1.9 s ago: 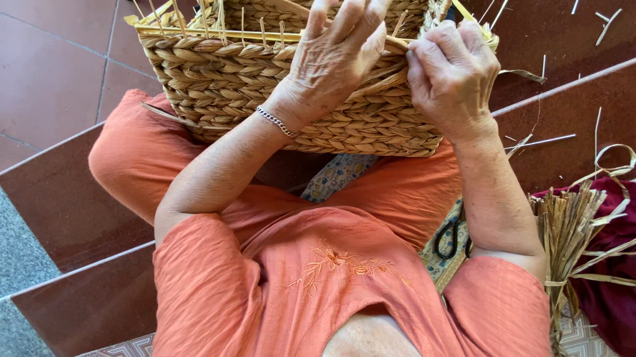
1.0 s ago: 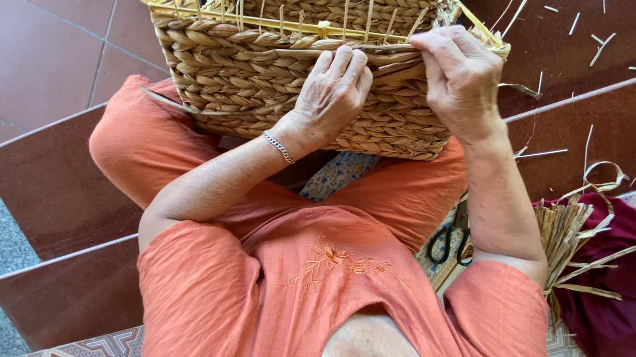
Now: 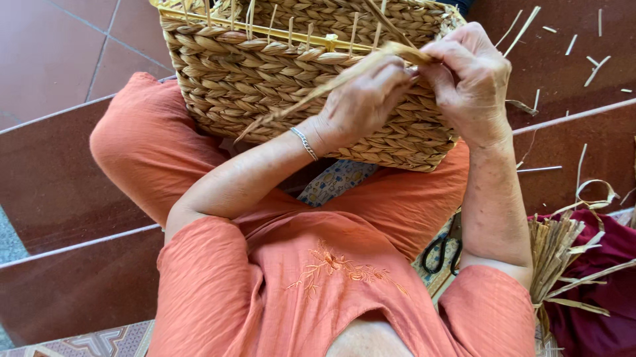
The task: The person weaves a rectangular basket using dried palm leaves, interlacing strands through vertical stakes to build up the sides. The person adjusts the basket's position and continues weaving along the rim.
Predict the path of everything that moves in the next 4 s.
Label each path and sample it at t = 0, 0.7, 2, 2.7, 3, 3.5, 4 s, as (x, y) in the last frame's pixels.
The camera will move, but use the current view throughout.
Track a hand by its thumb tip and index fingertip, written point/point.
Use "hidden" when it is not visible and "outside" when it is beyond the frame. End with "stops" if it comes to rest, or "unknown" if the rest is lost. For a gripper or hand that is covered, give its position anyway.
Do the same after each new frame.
woven rectangular basket: (316, 79) (319, 83) (325, 87) (324, 86) (326, 88) (327, 88) (335, 91)
dried palm leaf strand: (333, 84) (396, 69) (370, 53) (378, 34) (388, 52) (374, 72) (366, 65)
left hand: (403, 83)/(405, 73) (377, 72)/(383, 50) (371, 187)/(385, 179) (386, 100)/(397, 85) (365, 43)/(375, 21) (340, 81)/(345, 77) (355, 95)/(352, 83)
right hand: (422, 56)/(422, 50) (416, 59)/(426, 70) (420, 60)/(420, 63) (404, 55)/(409, 54) (399, 77)/(408, 71) (406, 54)/(415, 62) (408, 62)/(396, 59)

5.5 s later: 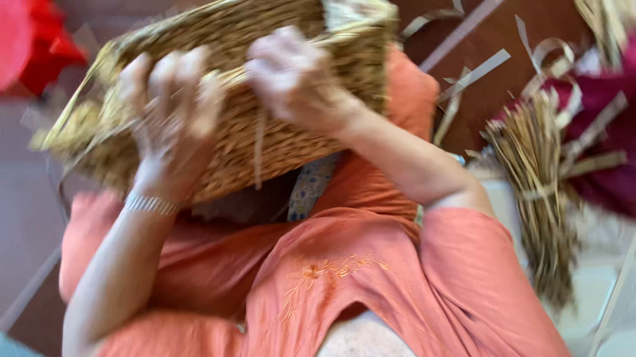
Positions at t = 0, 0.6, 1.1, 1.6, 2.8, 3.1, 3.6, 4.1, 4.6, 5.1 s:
woven rectangular basket: (234, 99) (250, 124) (239, 115) (249, 120) (238, 91) (212, 92) stops
dried palm leaf strand: hidden hidden hidden (492, 66) hidden outside (109, 162) (140, 139) (61, 127) (113, 119)
left hand: (209, 99)/(205, 84) (168, 125)/(150, 126) (156, 126)/(143, 133) (161, 134)/(150, 135) outside (203, 87)/(194, 75) (201, 78)/(203, 78) (224, 66)/(217, 69) (134, 47)/(120, 37) (235, 64)/(219, 58)
right hand: (262, 72)/(264, 74) (248, 98)/(238, 86) unknown

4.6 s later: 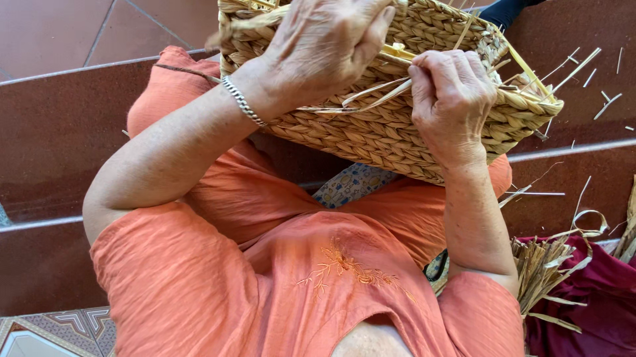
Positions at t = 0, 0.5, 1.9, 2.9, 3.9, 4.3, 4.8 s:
woven rectangular basket: (376, 87) (376, 87) (393, 90) stops
dried palm leaf strand: (258, 22) (286, 40) (365, 84) (314, 106) (329, 95) (324, 97) (322, 100)
left hand: (387, 22)/(389, 8) (416, 83)/(411, 69) (344, 49)/(376, 24) (400, 49)/(399, 48) (377, 62)/(371, 42) (396, 80)/(408, 75) (398, 102)/(418, 99)
right hand: (417, 65)/(420, 67) (427, 87)/(428, 86) (404, 98)/(409, 94) (404, 119)/(404, 111) (414, 109)/(434, 101) (405, 107)/(412, 94) (402, 111)/(410, 102)

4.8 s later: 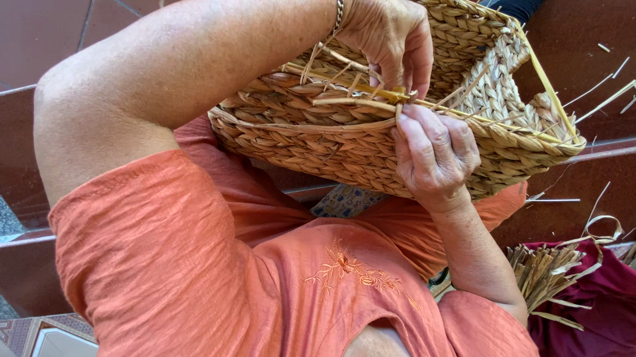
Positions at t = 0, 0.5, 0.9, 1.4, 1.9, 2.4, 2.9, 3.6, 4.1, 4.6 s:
woven rectangular basket: (393, 99) (394, 102) (392, 100) (390, 95) (382, 86) (384, 78) (387, 77) (376, 83) (388, 79) (391, 69)
left hand: (395, 106)/(417, 100) (400, 89)/(401, 91) (378, 67)/(368, 68) (374, 70)/(380, 69) (356, 51)/(348, 50) (343, 44)/(346, 43) (337, 44)/(347, 44) (330, 53)/(329, 48) (332, 30)/(318, 34) (384, 52)/(372, 51)
right hand: (397, 120)/(405, 113) (415, 126)/(450, 108) (448, 115)/(496, 79) (444, 110)/(489, 76) (454, 86)/(497, 50) (461, 80)/(509, 41) (552, 116)/(590, 103) (531, 115)/(556, 94) (535, 112)/(563, 91) (541, 104)/(570, 81)

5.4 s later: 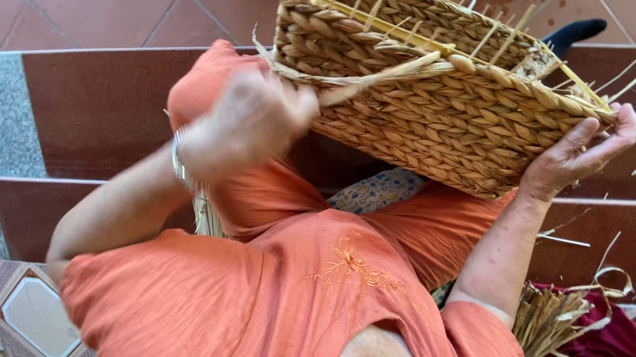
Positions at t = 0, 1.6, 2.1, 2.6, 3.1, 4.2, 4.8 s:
woven rectangular basket: (432, 94) (381, 117) (373, 106) (420, 152) (443, 120) (447, 108) (445, 107)
dried palm leaf strand: (348, 89) (371, 136) (371, 136) (371, 136) (371, 136) (322, 106) (371, 95)
dried palm leaf strand: hidden hidden (533, 326) (492, 232) (294, 161) (308, 105) (378, 82)
left hand: (297, 104)/(289, 108) (259, 94)/(248, 107) (246, 82)/(239, 94) (361, 199)/(372, 193) (217, 40)/(246, 47) (416, 106)/(430, 86) (362, 74)/(372, 59)
right hand: (590, 124)/(619, 111) (550, 239)/(544, 235) (529, 331)/(532, 332) (483, 250)/(481, 248) (404, 156)/(413, 150) (448, 90)/(449, 90) (453, 110)/(444, 92)

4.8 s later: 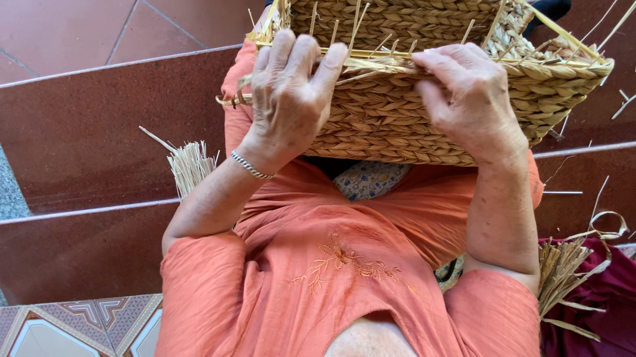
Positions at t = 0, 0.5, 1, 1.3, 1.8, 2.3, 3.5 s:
dried palm leaf strand: (353, 63) (314, 60) (281, 39) (246, 70) (267, 63) (277, 68) (257, 87)
left hand: (335, 57)/(343, 40) (402, 52)/(402, 33) (385, 93)/(397, 69) (323, 55)/(317, 37) (336, 103)/(335, 81) (371, 123)/(385, 100) (334, 79)/(330, 70)
right hand: (431, 80)/(419, 62) (433, 61)/(429, 56) (415, 54)/(408, 56) (409, 53)/(416, 60) (403, 47)/(394, 47) (407, 60)/(411, 58) (399, 46)/(405, 58)

